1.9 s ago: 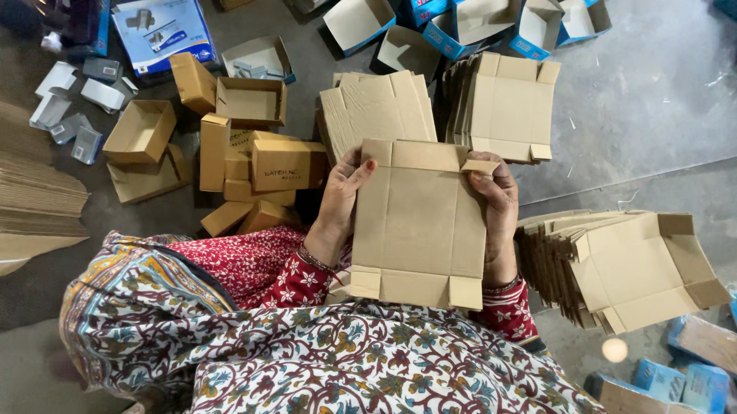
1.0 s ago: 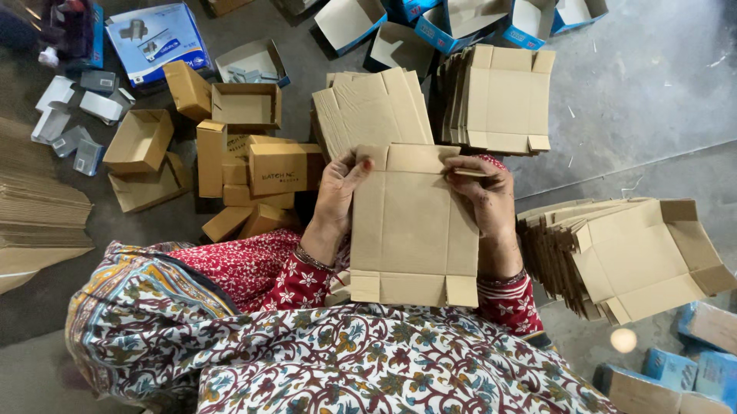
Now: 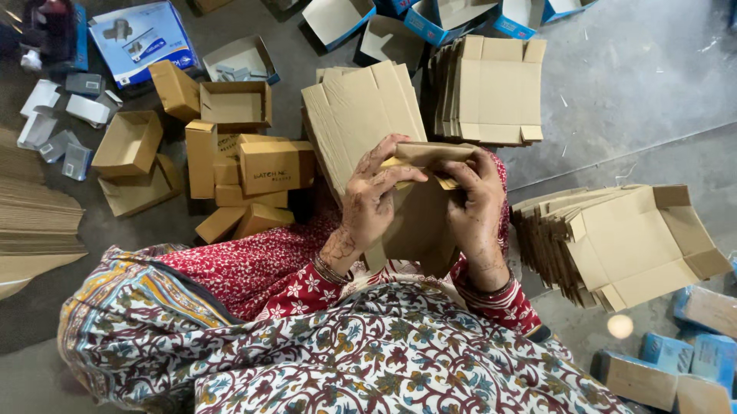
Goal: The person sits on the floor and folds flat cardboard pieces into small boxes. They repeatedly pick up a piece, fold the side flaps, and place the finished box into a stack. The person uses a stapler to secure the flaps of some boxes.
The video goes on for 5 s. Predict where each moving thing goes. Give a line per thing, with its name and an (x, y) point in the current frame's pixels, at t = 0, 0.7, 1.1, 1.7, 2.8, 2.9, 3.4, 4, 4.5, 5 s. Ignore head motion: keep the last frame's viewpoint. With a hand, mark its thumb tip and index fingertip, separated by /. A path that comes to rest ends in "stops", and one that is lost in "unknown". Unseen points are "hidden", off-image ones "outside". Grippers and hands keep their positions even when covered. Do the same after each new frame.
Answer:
creased brown cardboard blanks: (419, 209) (527, 73) (499, 85) stops
creased brown cardboard blanks: (363, 117) (363, 117) (363, 117) (341, 131) (406, 122) (388, 146) (352, 234) (400, 224) (429, 59) (396, 184)
left hand: (393, 180)/(420, 172) (344, 151)/(338, 117) (342, 164)/(329, 134) (344, 165)/(329, 138) (385, 160)/(369, 120) (384, 158)/(385, 133) (355, 148)/(358, 134) (359, 166)/(356, 181) (394, 181)/(363, 116) (356, 156)/(359, 149)
right hand: (450, 190)/(445, 161) (553, 96)/(580, 57) (523, 91)/(544, 60) (412, 140)/(420, 106) (465, 144)/(490, 109) (458, 152)/(471, 119) (447, 167)/(444, 144) (450, 158)/(451, 149) (463, 153)/(469, 135) (483, 160)/(472, 125)

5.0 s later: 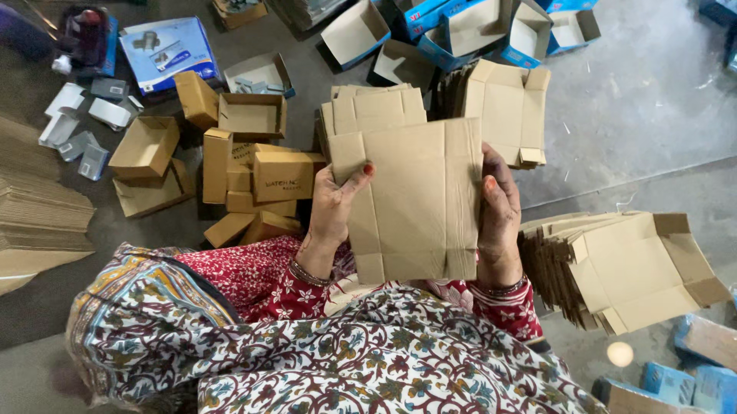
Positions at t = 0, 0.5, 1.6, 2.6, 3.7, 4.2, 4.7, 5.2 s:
creased brown cardboard blanks: (409, 200) (412, 222) (406, 227) (505, 114) stops
creased brown cardboard blanks: (378, 113) (378, 113) (378, 113) (378, 113) (383, 142) (393, 144) (390, 130) (398, 140)
left hand: (366, 172)/(369, 165) (371, 181)/(373, 171) (361, 166)/(358, 158) (344, 183)/(345, 158) (344, 171)/(332, 148) (348, 175)/(339, 153) (347, 159)/(328, 134) (354, 163)/(339, 135)
right hand: (488, 182)/(479, 149) (469, 192)/(474, 170) (447, 201)/(453, 165) (521, 96)/(543, 63) (417, 162)/(435, 129) (418, 161)/(431, 129) (442, 146)/(437, 125) (436, 157)/(438, 138)

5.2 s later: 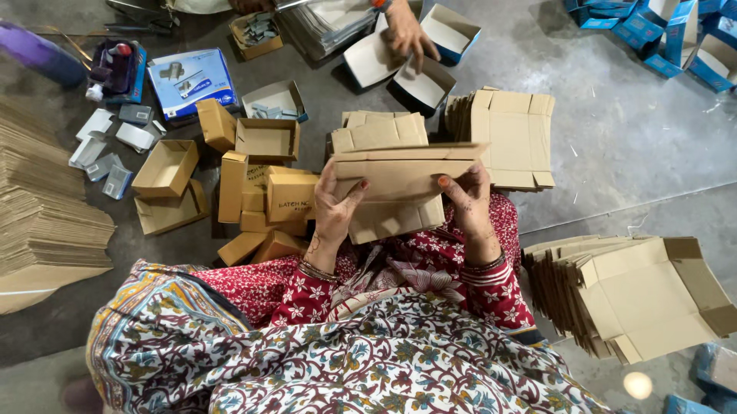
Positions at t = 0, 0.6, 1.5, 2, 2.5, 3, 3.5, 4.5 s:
creased brown cardboard blanks: (405, 173) (400, 180) (465, 152) (431, 175) (364, 245) (379, 251) (422, 216) (425, 236)
left hand: (364, 185)/(350, 159) (361, 175)/(352, 165) (416, 208)/(414, 173) (394, 180)/(387, 154) (385, 185)/(387, 175) (380, 213)/(376, 209) (348, 185)/(356, 153) (380, 199)/(384, 190)
right hand: (442, 180)/(445, 162) (429, 189)/(432, 168) (473, 151)/(487, 130) (470, 181)/(487, 151) (468, 213)/(466, 196) (470, 197)/(472, 188) (480, 181)/(477, 164) (483, 213)/(482, 179)

